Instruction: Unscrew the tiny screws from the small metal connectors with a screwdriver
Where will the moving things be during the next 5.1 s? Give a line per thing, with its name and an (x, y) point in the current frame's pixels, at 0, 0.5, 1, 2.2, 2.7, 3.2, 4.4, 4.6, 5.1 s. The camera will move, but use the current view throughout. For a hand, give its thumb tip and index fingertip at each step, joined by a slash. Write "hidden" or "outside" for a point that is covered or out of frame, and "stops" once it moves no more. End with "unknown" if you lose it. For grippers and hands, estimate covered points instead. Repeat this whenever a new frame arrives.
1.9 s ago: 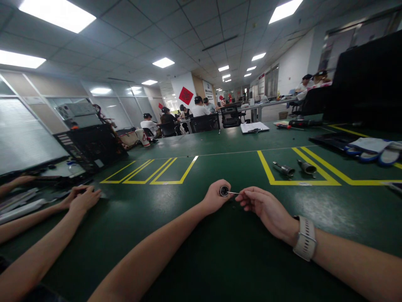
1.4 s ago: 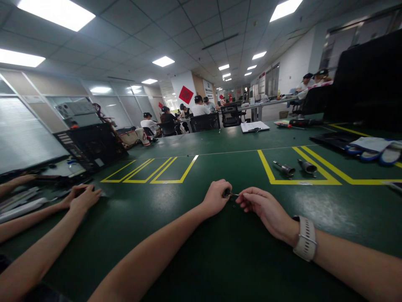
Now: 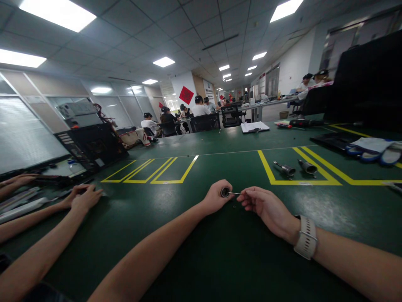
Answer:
purple-handled screwdriver: (243, 195) (245, 196) (245, 196) (253, 188) stops
left hand: (234, 195)/(229, 195) (231, 195)/(230, 196) (230, 194)/(230, 195) (239, 199)/(238, 196) (249, 205)/(245, 199) (244, 200)/(241, 201) (236, 195)/(234, 197) stops
right hand: (246, 191)/(242, 194) (245, 192)/(243, 195) (248, 190)/(246, 194) (252, 188)/(251, 188) (251, 188)/(250, 188) (251, 188)/(249, 189) (250, 189)/(248, 191) (250, 189)/(247, 191) (247, 189)/(244, 189)

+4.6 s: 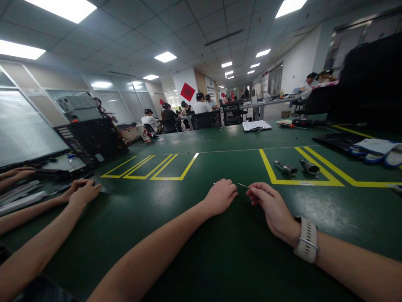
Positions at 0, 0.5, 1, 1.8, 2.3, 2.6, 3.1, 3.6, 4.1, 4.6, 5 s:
small metal connector: hidden (222, 190) (189, 169) hidden hidden (188, 173) (216, 193) (232, 208) (227, 201) (222, 197) (222, 198)
purple-handled screwdriver: (251, 188) (251, 187) (212, 178) (268, 174) (288, 176) (281, 191) (232, 201) (250, 189) (268, 199) (267, 202) (264, 206)
left hand: (237, 193)/(234, 196) (237, 191)/(236, 194) (189, 166)/(194, 167) (184, 169)/(186, 174) (186, 169)/(187, 174) (191, 171)/(192, 176) (222, 191)/(224, 192) (239, 211)/(239, 204) (231, 205)/(234, 194) (225, 198)/(225, 189) (224, 200)/(225, 190)
right hand: (251, 188)/(248, 189) (248, 187)/(245, 187) (209, 197)/(210, 193) (272, 186)/(265, 188) (288, 191)/(281, 185) (279, 196)/(272, 190) (235, 213)/(224, 212) (244, 194)/(241, 186) (259, 196)/(260, 205) (261, 197)/(262, 206) (254, 206)/(257, 216)

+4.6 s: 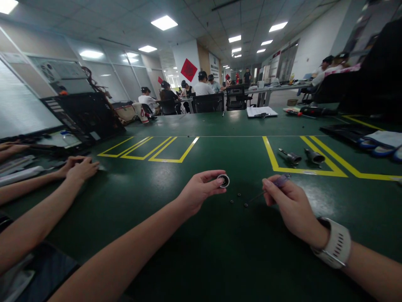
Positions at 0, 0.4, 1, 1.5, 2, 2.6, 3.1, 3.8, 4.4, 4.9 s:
small metal connector: (222, 180) (222, 181) (224, 189) (223, 193) (224, 194) (223, 195) (223, 195) (223, 195) (222, 185) (223, 187)
purple-handled screwdriver: (270, 187) (266, 191) (255, 219) (254, 223) (252, 224) (251, 224) (251, 225) (250, 226) (256, 198) (257, 209)
left hand: (225, 181)/(226, 173) (224, 183)/(225, 174) (228, 194)/(228, 180) (229, 195)/(228, 184) (228, 195)/(229, 186) (228, 196)/(229, 187) (228, 195)/(230, 187) (230, 193)/(231, 187) (227, 193)/(224, 178) (226, 192)/(225, 181)
right hand: (264, 182)/(263, 190) (256, 190)/(258, 200) (251, 221)/(243, 218) (247, 225)/(242, 224) (245, 223)/(240, 223) (246, 225)/(237, 222) (246, 225)/(237, 223) (247, 224)/(237, 223) (250, 196)/(247, 203) (253, 209)/(251, 214)

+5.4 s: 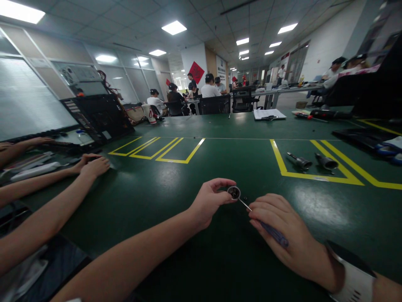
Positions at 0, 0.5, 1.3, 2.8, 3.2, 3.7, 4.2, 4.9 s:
small metal connector: (232, 193) (230, 196) (233, 194) (234, 198) (233, 199) (232, 199) (232, 175) (232, 170)
purple-handled screwdriver: (262, 221) (260, 225) (267, 195) (265, 225) (264, 228) (264, 228) (273, 184) (260, 181)
left hand: (236, 198)/(236, 185) (235, 198)/(235, 187) (235, 200)/(233, 186) (237, 197)/(242, 191) (237, 198)/(242, 191) (236, 197)/(240, 191) (235, 185)/(236, 171) (242, 176)/(237, 172)
right hand: (255, 223)/(246, 218) (255, 226)/(245, 222) (263, 192)/(262, 202) (259, 224)/(248, 220) (257, 225)/(248, 224) (257, 226)/(248, 223) (267, 179)/(261, 182) (254, 177)/(249, 177)

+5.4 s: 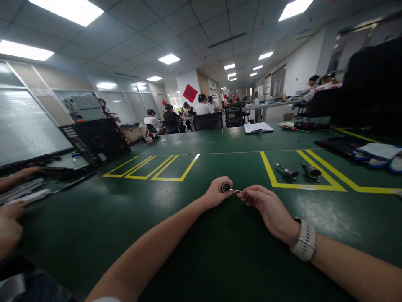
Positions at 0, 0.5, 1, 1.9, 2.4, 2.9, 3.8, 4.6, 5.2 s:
small metal connector: (225, 188) (226, 188) (227, 191) (227, 189) (230, 195) (229, 192) stops
left hand: (236, 192)/(229, 191) (234, 192)/(230, 192) (234, 193)/(231, 194) (237, 195)/(232, 193) (232, 196)/(233, 198) (232, 196)/(233, 196) (238, 198)/(235, 191) stops
right hand: (247, 190)/(244, 192) (245, 191)/(242, 193) (245, 191)/(243, 193) (249, 190)/(248, 192) (249, 191)/(248, 193) (249, 193)/(249, 196) (249, 190)/(246, 194) (247, 194)/(245, 201) (251, 189)/(250, 193)

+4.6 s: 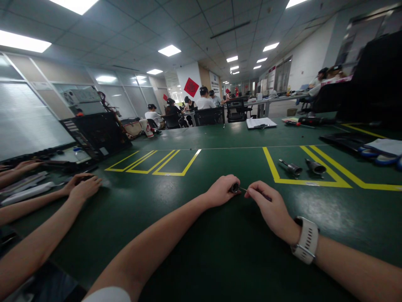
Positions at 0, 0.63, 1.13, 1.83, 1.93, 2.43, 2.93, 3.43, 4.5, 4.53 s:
right hand: (249, 189)/(247, 196) (254, 184)/(253, 188) (254, 185)/(253, 189) (256, 183)/(254, 188) (256, 183)/(253, 188) (255, 185)/(252, 192) (259, 185)/(258, 192) (259, 186)/(260, 194) (252, 184)/(249, 190) (252, 185)/(249, 191)

